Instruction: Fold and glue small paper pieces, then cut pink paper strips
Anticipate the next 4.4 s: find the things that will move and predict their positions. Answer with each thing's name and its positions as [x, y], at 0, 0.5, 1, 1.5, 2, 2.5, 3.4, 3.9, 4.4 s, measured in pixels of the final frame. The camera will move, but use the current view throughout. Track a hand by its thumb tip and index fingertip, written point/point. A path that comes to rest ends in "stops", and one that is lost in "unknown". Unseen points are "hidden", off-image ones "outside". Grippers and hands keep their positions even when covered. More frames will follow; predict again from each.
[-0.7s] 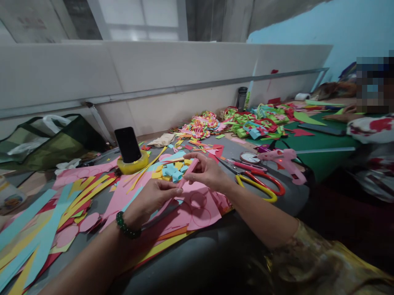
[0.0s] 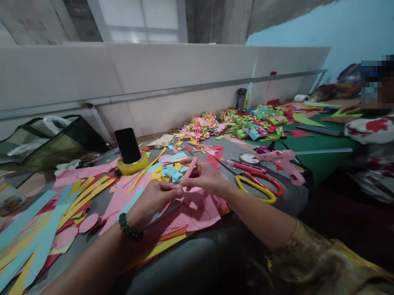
long folded pink paper strip: [174, 197] [174, 198] [180, 189] [181, 187] [180, 189] [183, 184] [187, 176] [188, 173] [191, 167]
left hand: [187, 192]/[186, 199] [187, 192]/[186, 198] [189, 190]/[187, 199] [188, 191]/[187, 200] [189, 193]/[188, 200] [189, 191]/[188, 201] [192, 191]/[193, 202] stops

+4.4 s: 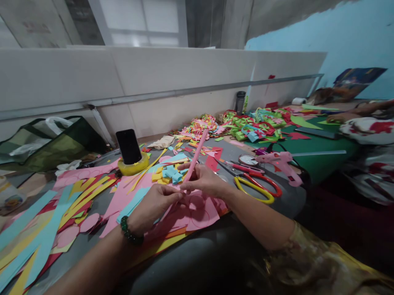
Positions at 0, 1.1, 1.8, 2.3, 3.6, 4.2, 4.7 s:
long folded pink paper strip: [191, 168] [194, 162] [199, 159] [200, 154] [202, 151] [201, 150] [198, 150]

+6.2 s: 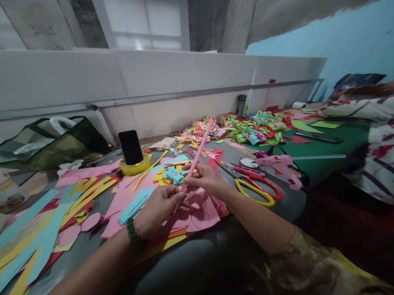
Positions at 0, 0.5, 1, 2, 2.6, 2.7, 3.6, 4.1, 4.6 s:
long folded pink paper strip: [195, 163] [192, 168] [189, 174] [186, 180] [185, 182] [184, 182] [183, 187] [183, 191] [180, 197]
right hand: [183, 183]/[183, 170] [184, 182]/[185, 168] [183, 182]/[183, 171] [183, 178]/[184, 167] [184, 178]/[184, 166] [184, 179]/[184, 168] [184, 178]/[186, 167] [186, 175]/[189, 166] [183, 180]/[186, 169]

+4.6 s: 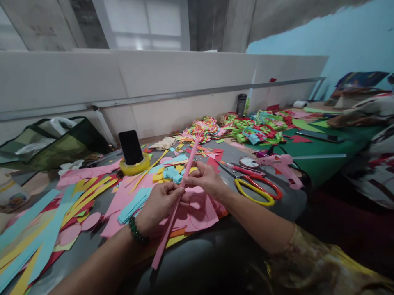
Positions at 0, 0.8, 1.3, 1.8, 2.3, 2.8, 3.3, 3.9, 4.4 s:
long folded pink paper strip: [179, 197] [180, 201] [178, 209] [177, 213] [177, 216] [175, 217] [177, 224] stops

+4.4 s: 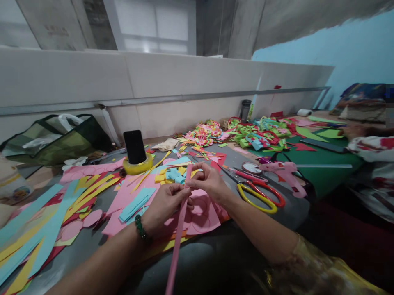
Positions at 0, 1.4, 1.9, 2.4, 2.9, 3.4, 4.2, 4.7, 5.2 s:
long folded pink paper strip: [180, 228] [174, 233] [177, 235] [171, 236] [161, 225] [162, 212] [149, 203] [159, 204] [156, 216]
left hand: [195, 188]/[191, 197] [197, 189]/[192, 199] [198, 189]/[193, 199] [198, 192]/[192, 202] [196, 197]/[189, 205] [163, 220]/[152, 231] [125, 214]/[125, 216] [120, 214]/[117, 218] [116, 205]/[108, 211]
right hand: [186, 183]/[191, 171] [188, 182]/[193, 169] [187, 182]/[193, 171] [195, 167]/[198, 163] [200, 166]/[205, 157] [233, 164]/[238, 156] [217, 178]/[223, 172] [210, 186]/[216, 180] [205, 193]/[206, 189]

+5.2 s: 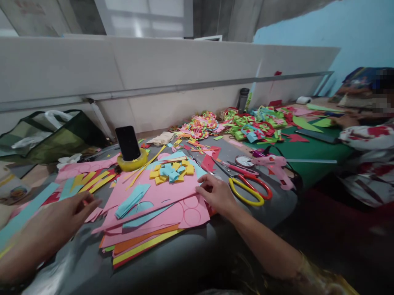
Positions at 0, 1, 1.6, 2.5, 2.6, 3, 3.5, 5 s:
long folded pink paper strip: [150, 211] [145, 214] [142, 214] [148, 214] [148, 213] [146, 210] [155, 208] [168, 204]
left hand: [111, 203]/[104, 208] [193, 242]/[180, 202] [189, 242]/[169, 203] [184, 236]/[170, 203] [184, 236]/[170, 204] [186, 236]/[170, 203] [186, 239]/[166, 205] [167, 248]/[150, 215]
right hand: [197, 187]/[198, 184] [192, 206]/[189, 206] [171, 202]/[179, 205] [202, 189]/[212, 190] [201, 183]/[210, 185] [183, 202]/[188, 196] [183, 188]/[187, 184] [179, 194]/[183, 191]

